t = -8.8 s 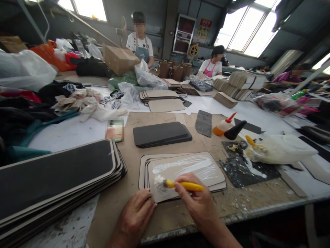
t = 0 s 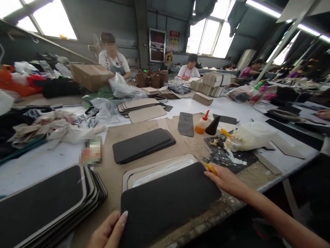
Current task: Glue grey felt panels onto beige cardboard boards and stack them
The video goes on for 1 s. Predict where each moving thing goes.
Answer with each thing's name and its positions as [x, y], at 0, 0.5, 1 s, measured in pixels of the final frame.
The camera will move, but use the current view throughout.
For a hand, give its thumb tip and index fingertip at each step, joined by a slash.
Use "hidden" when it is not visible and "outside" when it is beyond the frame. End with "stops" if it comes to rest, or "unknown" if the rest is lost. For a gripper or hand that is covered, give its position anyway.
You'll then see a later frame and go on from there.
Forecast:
yellow-handled glue brush: [211, 168] [199, 161] [198, 161]
dark grey felt panel: [169, 202] [170, 182] [170, 183]
right hand: [206, 172]/[209, 175] [198, 165]/[199, 167] [199, 163]/[199, 166]

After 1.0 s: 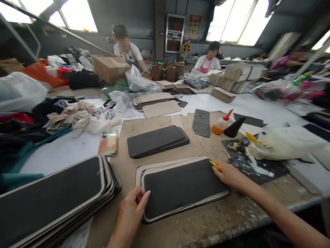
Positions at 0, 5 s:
yellow-handled glue brush: [216, 165] [225, 164]
beige cardboard board: [183, 186] [180, 194]
dark grey felt panel: [183, 185] [176, 190]

